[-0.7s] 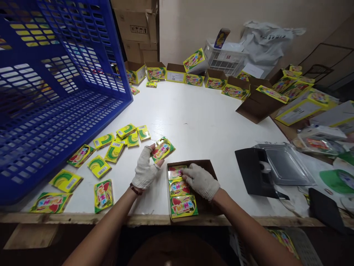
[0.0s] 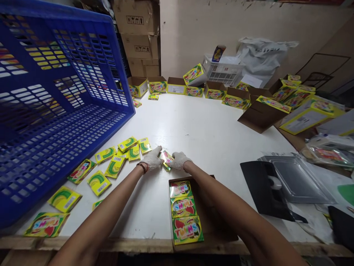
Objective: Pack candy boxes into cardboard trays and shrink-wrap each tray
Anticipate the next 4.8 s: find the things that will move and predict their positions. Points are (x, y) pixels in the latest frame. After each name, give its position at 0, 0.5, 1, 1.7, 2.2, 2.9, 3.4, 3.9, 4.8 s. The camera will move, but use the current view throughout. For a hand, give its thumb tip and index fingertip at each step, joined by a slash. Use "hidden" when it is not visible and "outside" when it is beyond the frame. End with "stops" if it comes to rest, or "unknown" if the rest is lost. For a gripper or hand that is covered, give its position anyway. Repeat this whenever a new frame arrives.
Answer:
yellow-green candy box: (167, 158) (168, 158) (214, 226) (206, 230) (204, 231) (210, 231) stops
yellow-green candy box: (167, 163) (168, 162) (216, 232) (207, 235) (205, 236) hidden hidden hidden hidden
yellow-green candy box: (98, 205) (98, 205) (98, 205) (98, 205) (98, 205) (99, 217) (136, 208) (124, 199) (182, 189)
yellow-green candy box: (100, 183) (100, 183) (100, 183) (100, 183) (100, 183) (100, 183) (100, 183) (97, 190) (181, 183)
left hand: (162, 160)/(163, 151) (161, 169)/(158, 159) (191, 254)/(198, 239) (185, 252)/(189, 241) (184, 254)/(188, 241) (112, 216)/(97, 204) (126, 200)/(117, 182) (90, 188)/(94, 184) (151, 222)/(153, 214)
right hand: (166, 168)/(171, 160) (169, 165)/(169, 158) (219, 228)/(213, 222) (219, 240)/(210, 229) (207, 242)/(202, 229) (199, 224)/(198, 223) (146, 200)/(142, 196) (135, 196)/(137, 192) (186, 193)/(182, 185)

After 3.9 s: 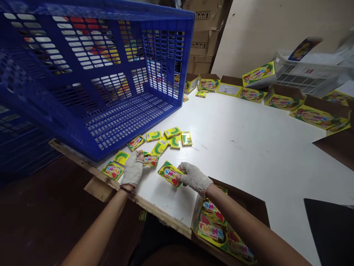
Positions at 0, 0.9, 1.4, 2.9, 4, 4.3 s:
yellow-green candy box: (171, 174) (230, 188) hidden (242, 222) stops
yellow-green candy box: (148, 159) (226, 183) hidden (242, 222) stops
yellow-green candy box: (160, 148) (160, 148) (160, 148) (222, 179) (243, 200) (242, 201)
left hand: (145, 155)/(146, 153) (194, 202)/(194, 197) (230, 264)/(224, 233) (240, 184)/(230, 188) (256, 263)/(238, 232) (257, 263)/(238, 231)
right hand: (176, 176)/(177, 174) (232, 194)/(227, 185) unknown

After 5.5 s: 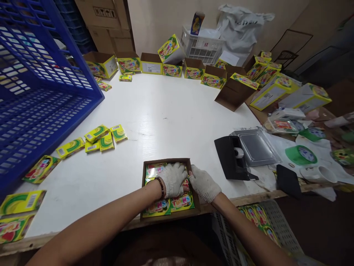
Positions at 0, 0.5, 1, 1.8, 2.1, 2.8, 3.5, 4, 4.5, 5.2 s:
yellow-green candy box: (97, 134) (97, 134) (97, 134) (97, 134) (97, 134) (97, 134) (97, 134) (120, 134) (145, 146) (160, 189)
yellow-green candy box: (107, 141) (122, 146) (143, 154) (177, 168) (174, 169) stops
yellow-green candy box: (119, 134) (119, 134) (119, 134) (119, 134) (119, 134) (119, 134) (134, 145) (131, 149) (147, 150) (159, 184)
left hand: (190, 187)/(184, 174) (128, 142)/(122, 136) (139, 157)/(137, 153) (183, 198)/(174, 191) (180, 195)/(175, 195) (186, 185)/(182, 176) (125, 141)/(127, 144) (115, 139)/(116, 138) (125, 153)/(127, 152) (147, 180)/(152, 179)
right hand: (190, 171)/(188, 172) (190, 172)/(185, 175) (184, 157)/(178, 146) (186, 162)/(181, 162) (184, 164)/(180, 163) (188, 163)/(182, 164) (136, 143)/(129, 142) (127, 148)/(127, 148) (144, 156)/(144, 148) (167, 197)/(163, 183)

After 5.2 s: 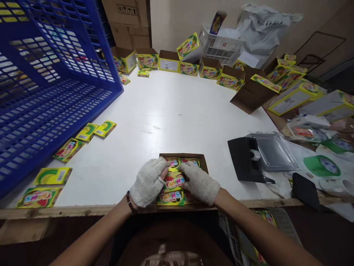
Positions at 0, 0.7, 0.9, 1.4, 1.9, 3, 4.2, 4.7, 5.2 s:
yellow-green candy box: (174, 175) (169, 164) (167, 165) (169, 163) (169, 163) (169, 163) (169, 163) (169, 163) hidden
yellow-green candy box: (105, 129) (105, 129) (105, 129) (105, 129) (105, 129) (105, 129) (105, 129) (112, 129) (174, 148)
yellow-green candy box: (53, 176) (53, 176) (53, 176) (53, 176) (53, 176) (53, 176) (195, 176) (190, 178) (192, 176)
yellow-green candy box: (39, 197) (39, 197) (39, 197) (51, 196) (88, 178) (195, 194) stops
left hand: (168, 168)/(170, 168) (175, 195)/(170, 191) (157, 193)/(158, 186) (66, 190)/(47, 188) (98, 187)/(87, 176) unknown
right hand: (182, 187)/(178, 174) (175, 160)/(173, 161) (169, 165)/(167, 161) (168, 170)/(164, 165) (174, 167)/(169, 161) (197, 193)/(192, 186) (202, 172)/(199, 173) (194, 174)/(191, 173) (183, 153)/(182, 152)

